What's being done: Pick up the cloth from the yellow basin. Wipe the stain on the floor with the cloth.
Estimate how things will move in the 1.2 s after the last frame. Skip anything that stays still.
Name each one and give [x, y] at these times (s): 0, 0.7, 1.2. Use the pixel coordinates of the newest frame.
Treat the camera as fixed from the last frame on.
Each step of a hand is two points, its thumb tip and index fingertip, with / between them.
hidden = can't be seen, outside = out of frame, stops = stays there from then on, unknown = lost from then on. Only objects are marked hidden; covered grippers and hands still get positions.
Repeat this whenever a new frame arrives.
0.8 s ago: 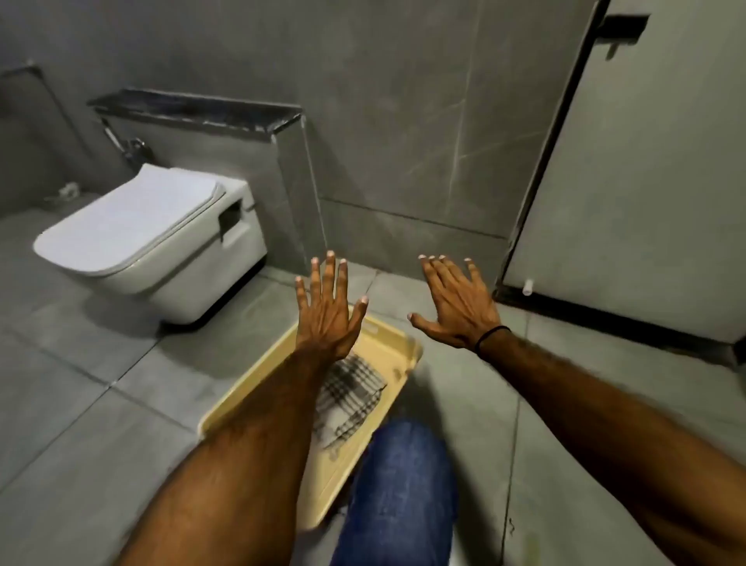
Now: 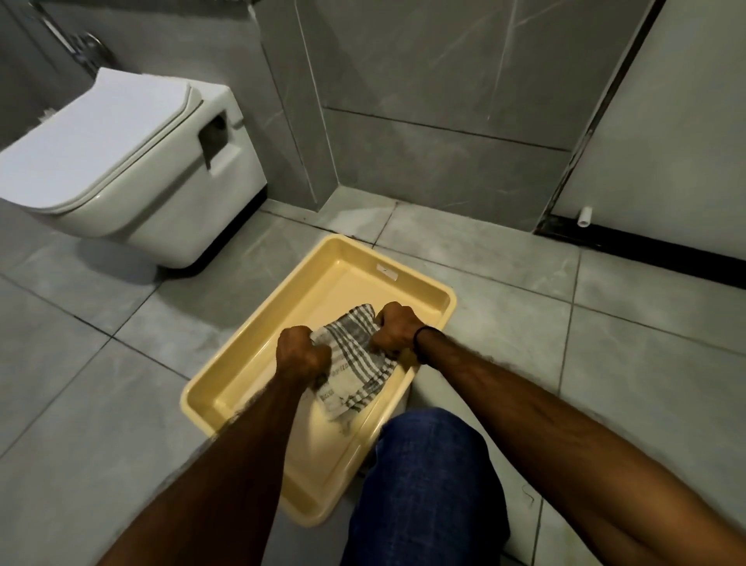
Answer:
checked cloth: [351, 359] [684, 399] [681, 513]
left hand: [320, 358]/[318, 355] [639, 277]/[641, 311] [548, 425]/[544, 386]
right hand: [374, 351]/[380, 343] [661, 370]/[641, 359] [673, 495]/[675, 495]

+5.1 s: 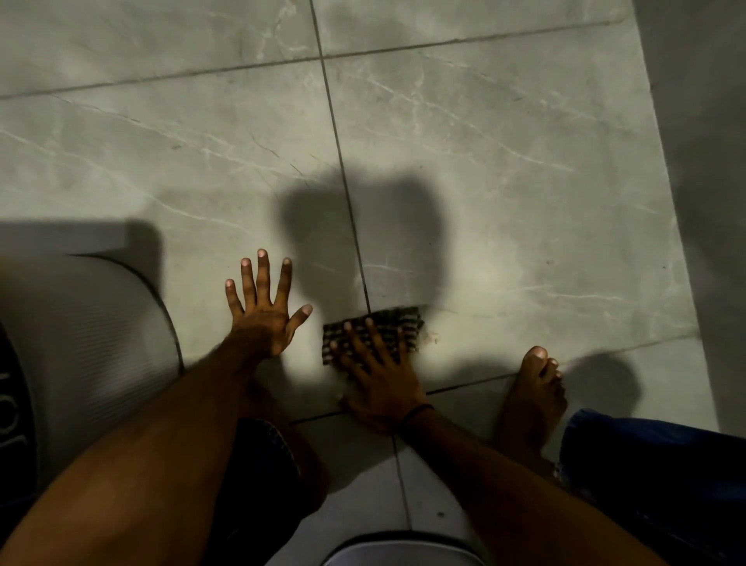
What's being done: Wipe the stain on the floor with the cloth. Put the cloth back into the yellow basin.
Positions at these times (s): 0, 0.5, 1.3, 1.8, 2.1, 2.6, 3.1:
checked cloth: [372, 336] [390, 304] [384, 314] [371, 318] [360, 310] [236, 249] outside
left hand: [311, 304]/[284, 261] [312, 305]/[285, 260] [310, 304]/[283, 261] [361, 305]/[362, 309] [364, 299]/[357, 300] [86, 174]/[50, 177] outside
right hand: [347, 391]/[344, 347] [344, 347]/[355, 297] [359, 333]/[349, 298] [367, 305]/[373, 297] [370, 274]/[362, 283] [280, 162]/[291, 167] outside

